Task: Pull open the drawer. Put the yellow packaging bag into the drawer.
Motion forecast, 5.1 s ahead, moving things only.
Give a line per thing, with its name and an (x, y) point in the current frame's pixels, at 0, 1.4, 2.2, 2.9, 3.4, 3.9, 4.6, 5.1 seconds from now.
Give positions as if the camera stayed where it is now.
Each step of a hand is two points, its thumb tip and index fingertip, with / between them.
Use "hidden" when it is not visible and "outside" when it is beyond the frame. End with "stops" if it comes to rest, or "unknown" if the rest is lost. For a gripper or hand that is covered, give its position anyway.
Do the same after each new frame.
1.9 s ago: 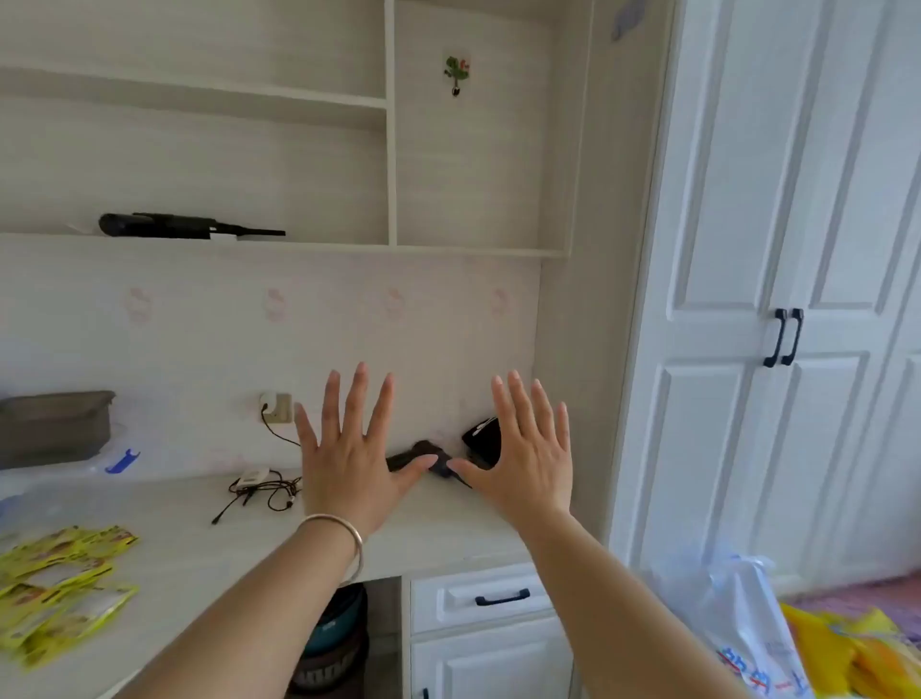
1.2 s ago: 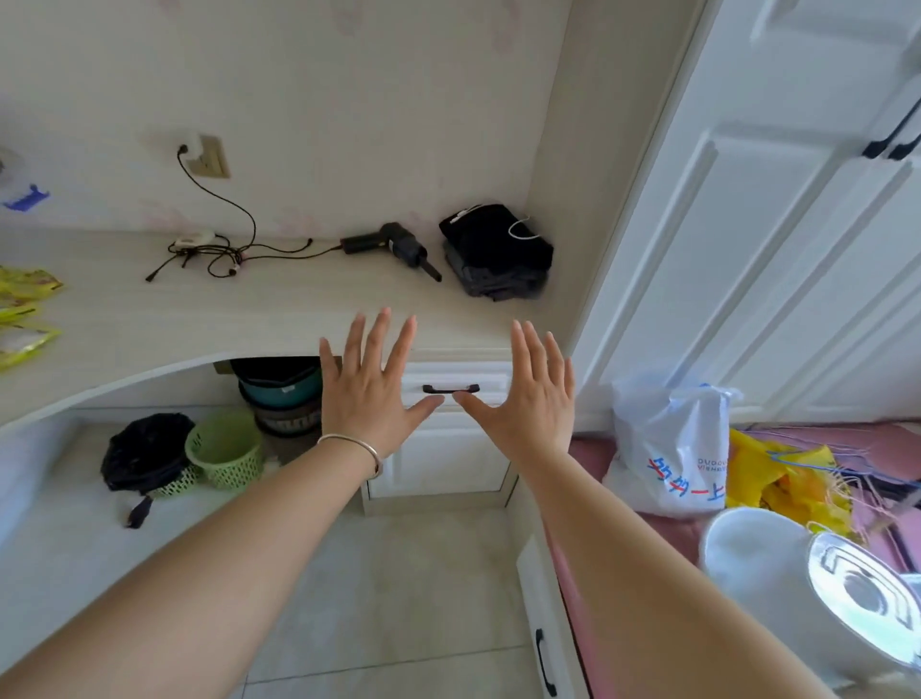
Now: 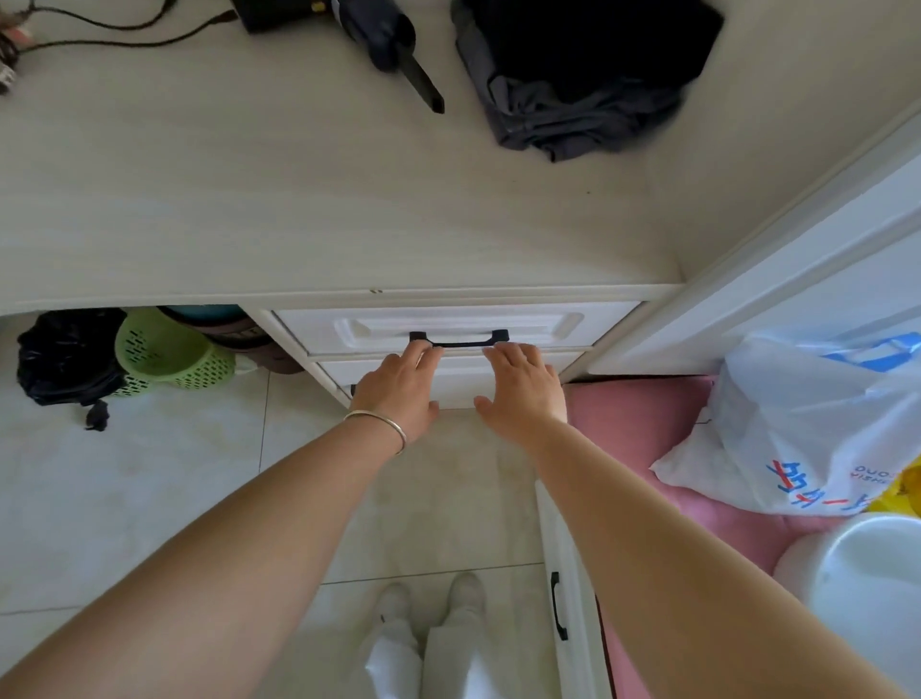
white drawer with black handle: (458, 329) (469, 394) (472, 464) (459, 480) stops
left hand: (430, 395)/(434, 343) (451, 426)/(427, 420) (419, 551)/(421, 554) (392, 548)/(407, 514) outside outside outside outside
right hand: (479, 390)/(486, 339) (488, 454)/(488, 419) (504, 539)/(515, 553) (451, 540)/(453, 520) outside outside outside outside

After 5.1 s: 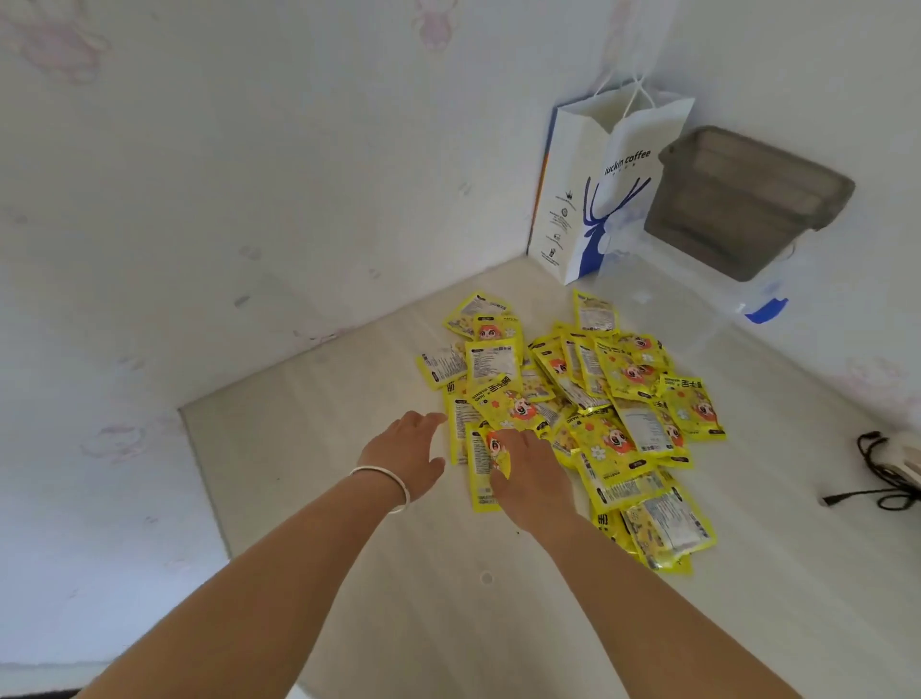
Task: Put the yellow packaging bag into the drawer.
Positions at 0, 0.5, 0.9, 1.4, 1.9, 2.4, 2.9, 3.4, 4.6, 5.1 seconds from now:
bunch of yellow snack packets: (478, 450) (478, 450) (487, 452) (493, 460) (474, 417) (615, 521) outside outside outside outside
bunch of yellow snack packets: (511, 406) (511, 406) (525, 405) (549, 429) (522, 416) (687, 565) outside hidden outside outside
left hand: (443, 451)/(445, 406) (439, 434)/(442, 417) (488, 444)/(480, 435) (495, 445)/(489, 440) (481, 385)/(479, 397) (629, 527)/(616, 515) outside unknown
right hand: (494, 466)/(497, 426) (485, 465)/(517, 398) (511, 435)/(526, 392) (544, 415)/(553, 436) (519, 409)/(508, 406) (692, 560)/(677, 551) outside unknown

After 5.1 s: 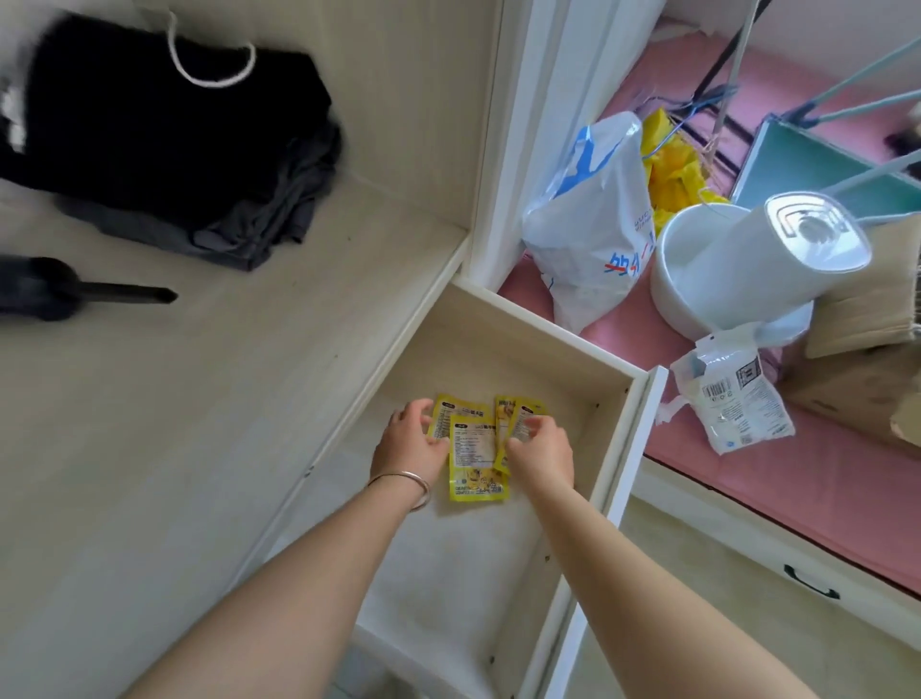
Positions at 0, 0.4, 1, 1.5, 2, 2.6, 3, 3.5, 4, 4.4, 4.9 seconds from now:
left hand: (446, 441)/(433, 405) (304, 469)/(300, 414) unknown
right hand: (516, 439)/(527, 416) (351, 466)/(360, 407) unknown

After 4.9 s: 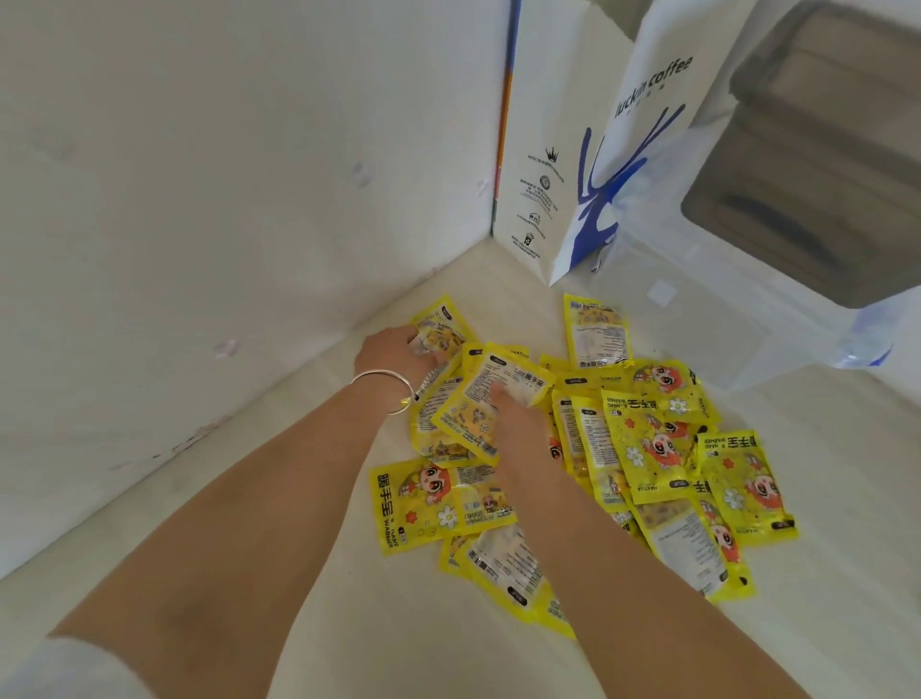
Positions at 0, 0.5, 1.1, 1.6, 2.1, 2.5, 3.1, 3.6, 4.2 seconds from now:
bunch of yellow snack packets: (436, 346) (455, 399) outside hidden hidden outside outside outside outside
bunch of yellow snack packets: (492, 402) (534, 433) outside hidden hidden outside outside outside hidden
left hand: (442, 351)/(424, 362) (487, 408)/(438, 365) outside unknown
right hand: (492, 385)/(492, 410) (522, 413)/(510, 410) outside unknown

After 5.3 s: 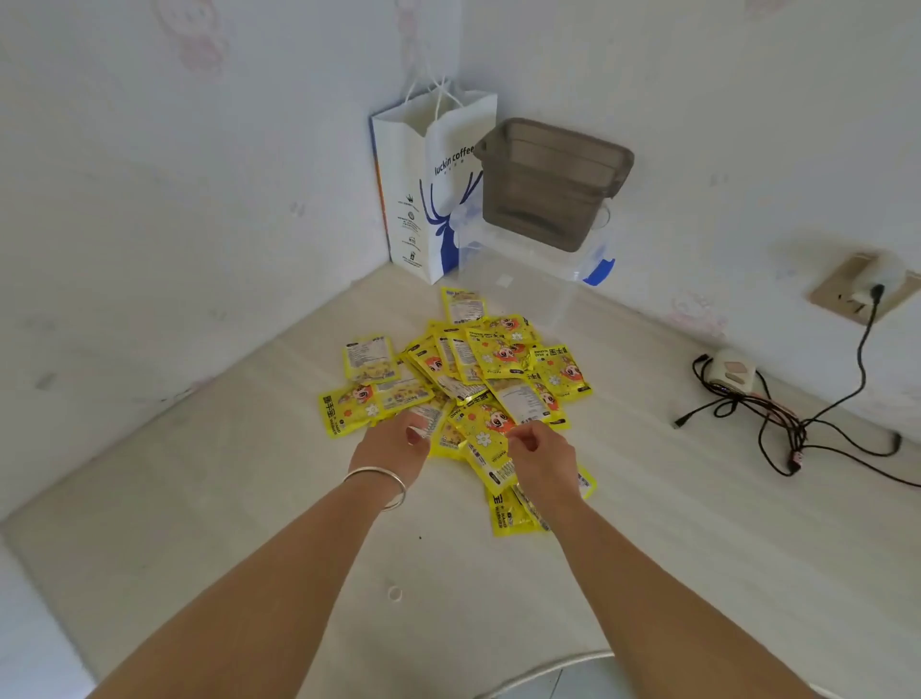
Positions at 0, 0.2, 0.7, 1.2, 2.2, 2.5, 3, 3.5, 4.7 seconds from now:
bunch of yellow snack packets: (460, 357) (460, 357) (460, 357) (461, 348) (458, 349) (453, 344) (453, 343) (445, 334) (752, 556)
bunch of yellow snack packets: (502, 352) (502, 352) (502, 352) (495, 348) (508, 356) (494, 336) (497, 342) (513, 341) (824, 640)
left hand: (418, 434)/(428, 423) (417, 400)/(426, 395) (449, 360)/(434, 354) (470, 358)/(449, 366) (447, 343)/(428, 342) (443, 337)/(432, 335) (445, 337)/(433, 341) (433, 328)/(429, 334) (744, 553)/(747, 548)
right hand: (514, 438)/(504, 435) (507, 403)/(509, 383) (489, 400)/(489, 352) (497, 387)/(494, 347) (502, 314)/(510, 339) (491, 305)/(493, 317) (474, 342)/(515, 323) (498, 327)/(501, 335) (843, 626)/(814, 610)

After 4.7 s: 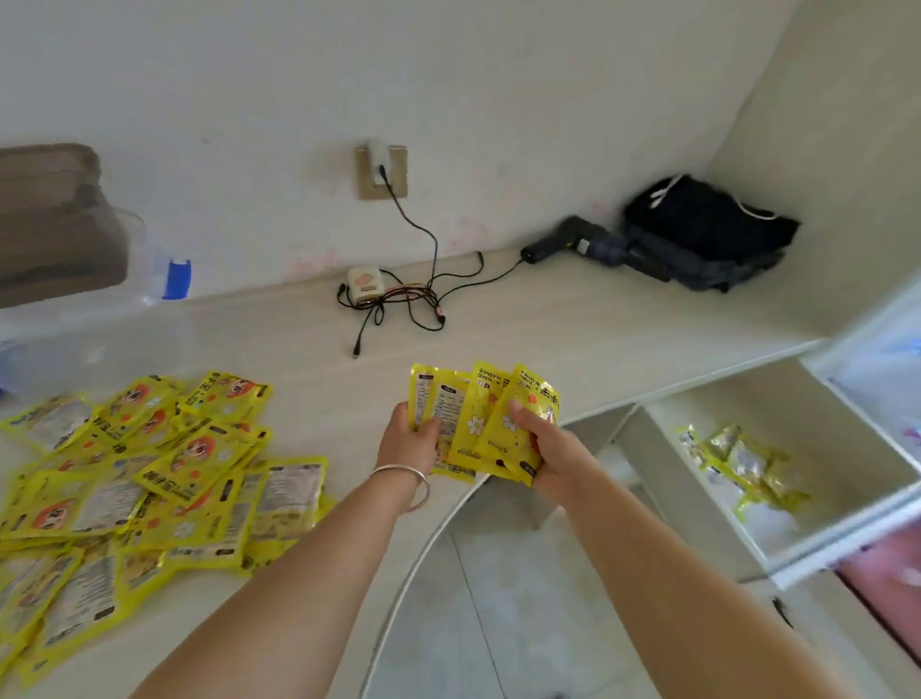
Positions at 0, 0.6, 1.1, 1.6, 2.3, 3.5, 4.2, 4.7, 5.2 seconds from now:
bunch of yellow snack packets: (440, 414) (752, 421) (749, 438) (715, 469) (746, 460) hidden hidden hidden hidden
bunch of yellow snack packets: (505, 422) (806, 461) (802, 477) (761, 507) (771, 511) hidden hidden hidden hidden
left hand: (434, 417)/(434, 412) (770, 432)/(740, 427) (755, 457)/(734, 441) (719, 485)/(697, 465) (732, 456)/(714, 428) (211, 617)/(211, 599) (9, 659)/outside outside outside
right hand: (502, 408)/(492, 409) (793, 446)/(774, 453) (786, 469)/(778, 479) (750, 486)/(737, 513) (765, 504)/(762, 526) (332, 528)/(326, 544) (118, 517)/(110, 527) (52, 531)/(67, 485) (72, 480)/(63, 467)

